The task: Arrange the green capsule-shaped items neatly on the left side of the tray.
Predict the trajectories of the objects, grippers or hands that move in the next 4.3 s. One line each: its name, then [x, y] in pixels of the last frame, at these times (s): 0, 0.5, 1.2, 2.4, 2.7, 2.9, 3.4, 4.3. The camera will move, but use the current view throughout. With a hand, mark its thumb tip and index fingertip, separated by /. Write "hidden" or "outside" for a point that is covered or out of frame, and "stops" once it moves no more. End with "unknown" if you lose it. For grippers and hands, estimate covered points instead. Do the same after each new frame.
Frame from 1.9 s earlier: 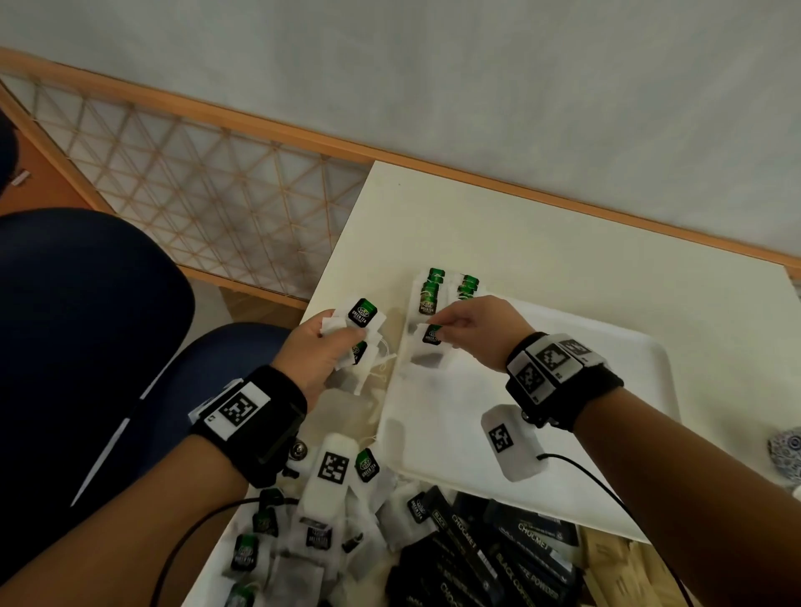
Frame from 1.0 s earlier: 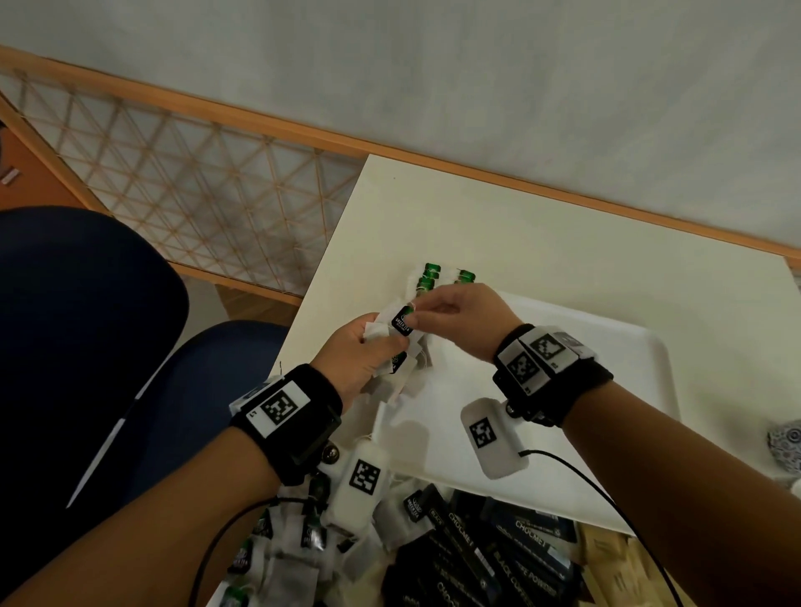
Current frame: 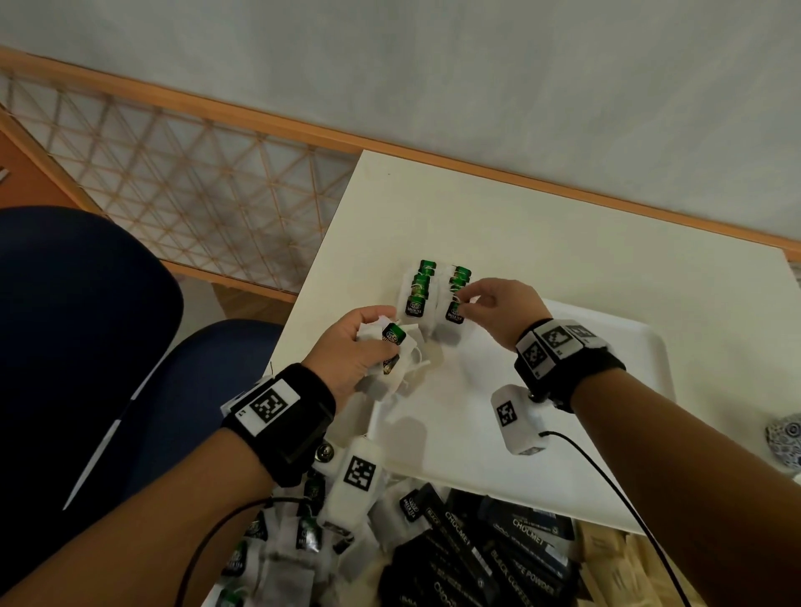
bunch of white tea bags with green tags: [393, 348] [406, 350] [403, 355] [383, 351] [389, 344] [397, 336] [397, 333] [348, 320]
white tea bag with green tag: hidden hidden [422, 340] [453, 321] [450, 321] [451, 319] [453, 315] hidden
white tea bag with green tag: hidden hidden hidden [383, 360] [392, 357] [405, 351] [413, 357] [410, 334]
left hand: [399, 347]/[400, 310] [412, 352]/[411, 313] [412, 361]/[419, 318] [374, 357]/[388, 321] [389, 360]/[395, 313] [406, 355]/[407, 307] [408, 347]/[405, 309] [356, 313]/[356, 290]
right hand: [461, 302]/[457, 296] [431, 333]/[424, 314] [433, 336]/[420, 306] [458, 320]/[457, 308] [462, 301]/[460, 289] [416, 338]/[426, 316] [413, 376]/[418, 333] [413, 329]/[408, 316]

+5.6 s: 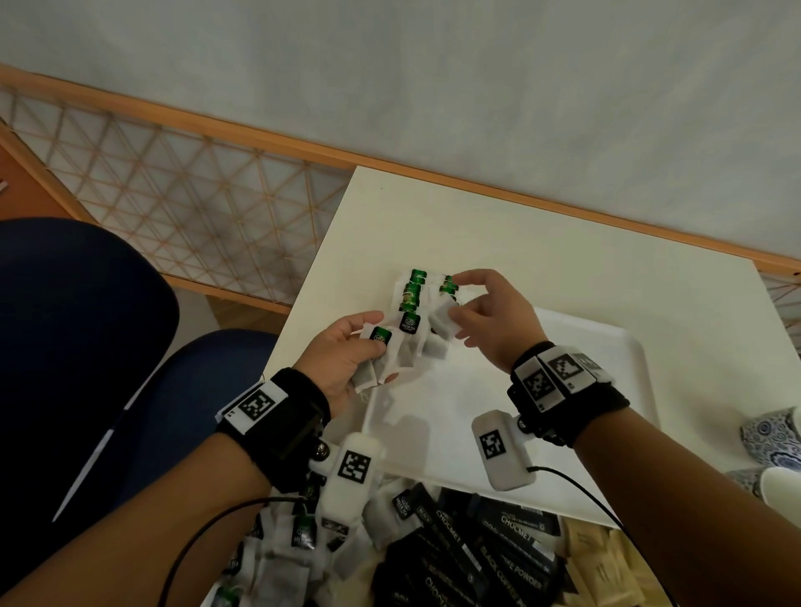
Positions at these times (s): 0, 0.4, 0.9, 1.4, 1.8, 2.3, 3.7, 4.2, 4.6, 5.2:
bunch of white tea bags with green tags: [376, 353] [382, 352] [374, 349] [378, 349] [385, 351] [373, 353] [364, 325] [380, 351] [351, 334] [390, 343]
white tea bag with green tag: hidden hidden hidden hidden [401, 350] [412, 341] [405, 334] stops
white tea bag with green tag: hidden hidden hidden hidden hidden [374, 340] [365, 306] [411, 328] [430, 359] [436, 354]
left hand: [384, 347]/[386, 318] [390, 347]/[393, 318] [381, 342]/[384, 312] [380, 347]/[388, 314] [390, 346]/[401, 315] [378, 334]/[385, 318] [363, 339]/[368, 294] [388, 354]/[390, 317] [370, 332]/[363, 307] [383, 361]/[400, 317]
right hand: [456, 307]/[450, 288] [471, 323]/[445, 312] [448, 344]/[433, 346] [447, 323]/[431, 308] [407, 335]/[405, 306] [427, 333]/[422, 332] [412, 324]/[414, 311] [422, 315]/[419, 312] [437, 351]/[436, 351] [437, 326]/[430, 315]

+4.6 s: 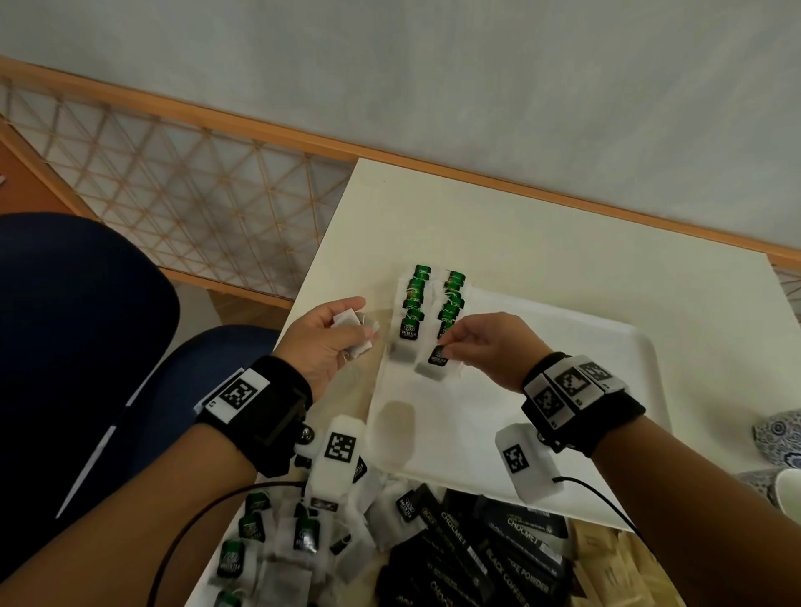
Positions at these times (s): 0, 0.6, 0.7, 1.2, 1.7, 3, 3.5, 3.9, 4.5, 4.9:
bunch of white tea bags with green tags: [353, 332] [393, 341] [401, 340] [408, 341] [408, 355] [412, 340] hidden hidden hidden hidden
white tea bag with green tag: hidden hidden hidden hidden [415, 331] [412, 335] [408, 356] [409, 340] hidden hidden
white tea bag with green tag: hidden hidden hidden hidden [405, 366] hidden [352, 334] [359, 327] [405, 326] [417, 329]
left hand: [372, 330]/[366, 304] [386, 359]/[403, 314] [398, 355]/[408, 313] [413, 352]/[413, 333] [412, 337]/[419, 341] [421, 352]/[420, 332] [350, 347]/[366, 310] [356, 333]/[360, 301] [392, 331]/[399, 308] [404, 331]/[412, 326]
right hand: [441, 349]/[441, 350] [442, 323]/[434, 312] [420, 333]/[415, 323] [404, 338]/[409, 331] [432, 323]/[432, 316] [434, 339]/[408, 322] [416, 349]/[404, 347] [415, 327]/[402, 322] [419, 320]/[406, 312] [420, 328]/[412, 317]

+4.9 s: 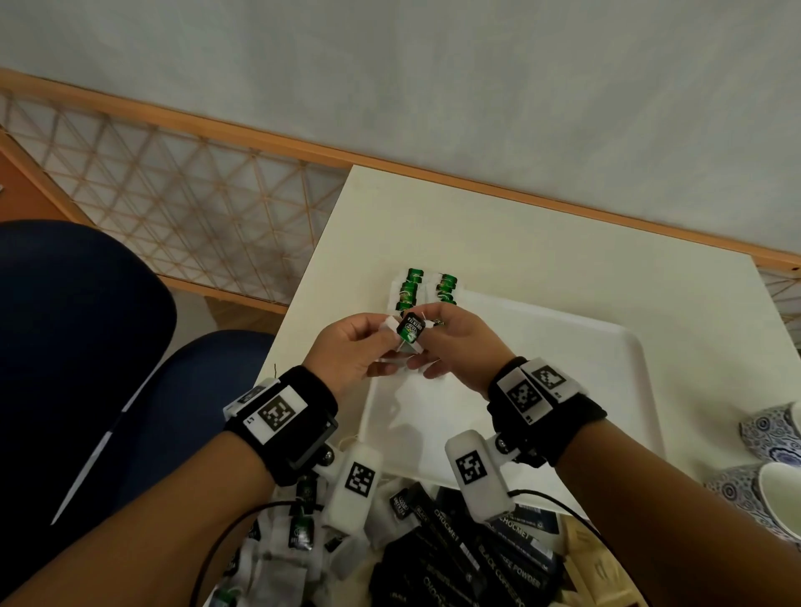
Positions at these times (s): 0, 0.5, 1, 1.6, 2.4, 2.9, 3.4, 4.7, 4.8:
white tea bag with green tag: [409, 330] [409, 324] [401, 336] [433, 355] [431, 354] stops
left hand: [396, 332]/[404, 327] [404, 329]/[389, 323] [407, 343]/[412, 340] [402, 359]/[371, 338] [401, 360]/[379, 332] [284, 486]/[272, 454] outside/[224, 574] outside/[273, 502] outside/[252, 530]
right hand: [412, 329]/[404, 319] [424, 321]/[415, 301] [411, 328]/[401, 310] [440, 340]/[437, 340] [434, 360]/[452, 336] [372, 475]/[362, 455] [366, 503]/[330, 459] [331, 542]/[335, 466] [327, 546]/[340, 453]

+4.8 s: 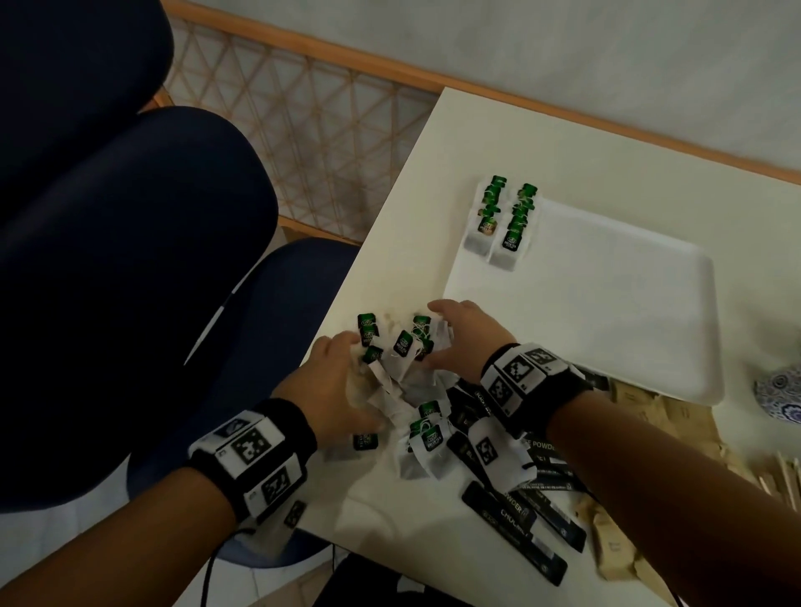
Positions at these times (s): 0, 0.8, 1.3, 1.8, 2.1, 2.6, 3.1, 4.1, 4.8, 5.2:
bunch of white tea bags with green tags: [403, 345] [453, 322] [466, 272] [442, 251] [427, 243] [420, 222] [434, 215] [460, 257] [455, 240] [475, 249]
white tea bag with green tag: hidden hidden hidden [478, 292] [494, 286] [483, 262] [480, 233] [487, 217] [487, 217] hidden
white tea bag with green tag: hidden hidden hidden hidden hidden hidden hidden [506, 194] [514, 245] [516, 239]
left hand: [388, 419]/[365, 336] [437, 364]/[421, 299] [482, 305]/[492, 290] [463, 261]/[468, 250] [444, 251]/[448, 241] [437, 229]/[439, 215] [447, 221]/[449, 206] [470, 263]/[474, 252] [462, 243]/[466, 227] [480, 257]/[490, 242]
right hand: [418, 360]/[429, 304] [467, 336]/[493, 329] [476, 287]/[481, 246] [477, 302]/[471, 253] [496, 280]/[489, 276] [494, 253]/[488, 253] [491, 220]/[482, 219] [512, 186]/[511, 178] [513, 233]/[505, 232] [494, 198]/[488, 220]

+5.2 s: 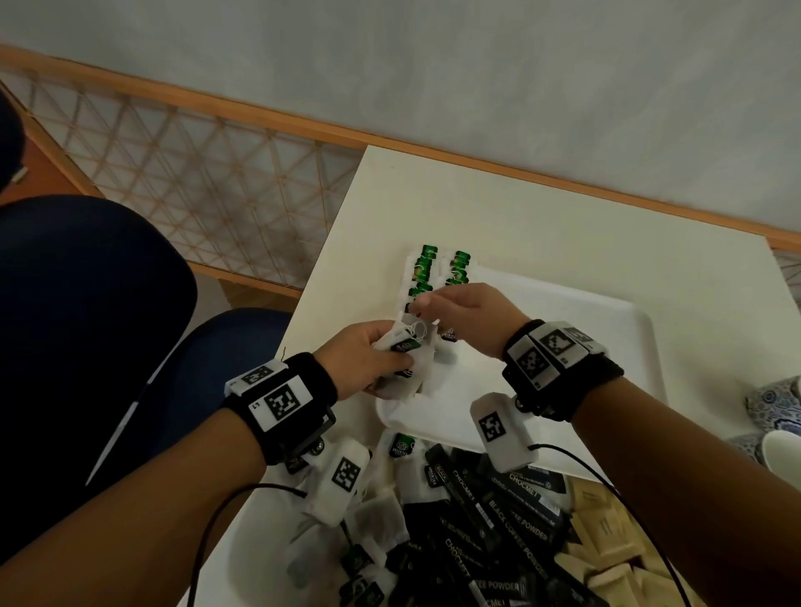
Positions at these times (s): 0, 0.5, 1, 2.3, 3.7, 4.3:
bunch of white tea bags with green tags: [403, 352] [383, 362] [387, 349] [336, 336] [367, 347] [387, 342]
white tea bag with green tag: hidden hidden [401, 332] [409, 359] [413, 322] [413, 322]
white tea bag with green tag: hidden hidden hidden [349, 337] [380, 350] [401, 347]
left hand: [410, 361]/[418, 346] [393, 369]/[400, 350] [395, 359]/[398, 350] [346, 328]/[342, 328] [370, 352]/[373, 340] [389, 353]/[393, 332]
right hand: [417, 296]/[414, 316] [396, 331]/[388, 313] [417, 310]/[413, 295] [417, 344]/[412, 345] [417, 363]/[399, 369] [441, 365]/[422, 371]

